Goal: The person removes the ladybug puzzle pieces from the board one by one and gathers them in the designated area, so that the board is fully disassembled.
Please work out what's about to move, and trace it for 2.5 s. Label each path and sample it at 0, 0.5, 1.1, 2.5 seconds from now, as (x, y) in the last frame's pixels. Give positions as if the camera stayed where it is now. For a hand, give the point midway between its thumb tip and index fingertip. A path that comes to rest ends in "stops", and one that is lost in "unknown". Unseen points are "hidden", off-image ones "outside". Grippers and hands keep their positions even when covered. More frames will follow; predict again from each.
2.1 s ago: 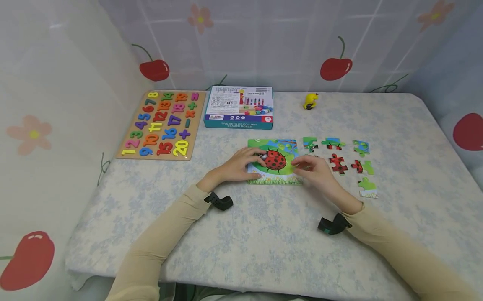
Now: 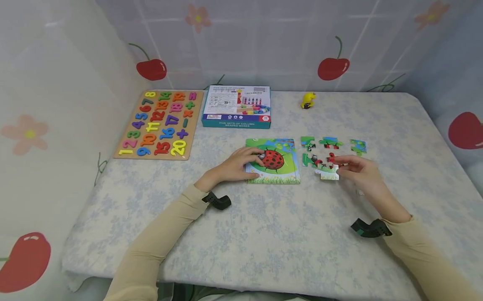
ladybug puzzle edge piece with grass: (328, 171) (341, 183) stops
right hand: (336, 165) (348, 175) (329, 170) (261, 167)

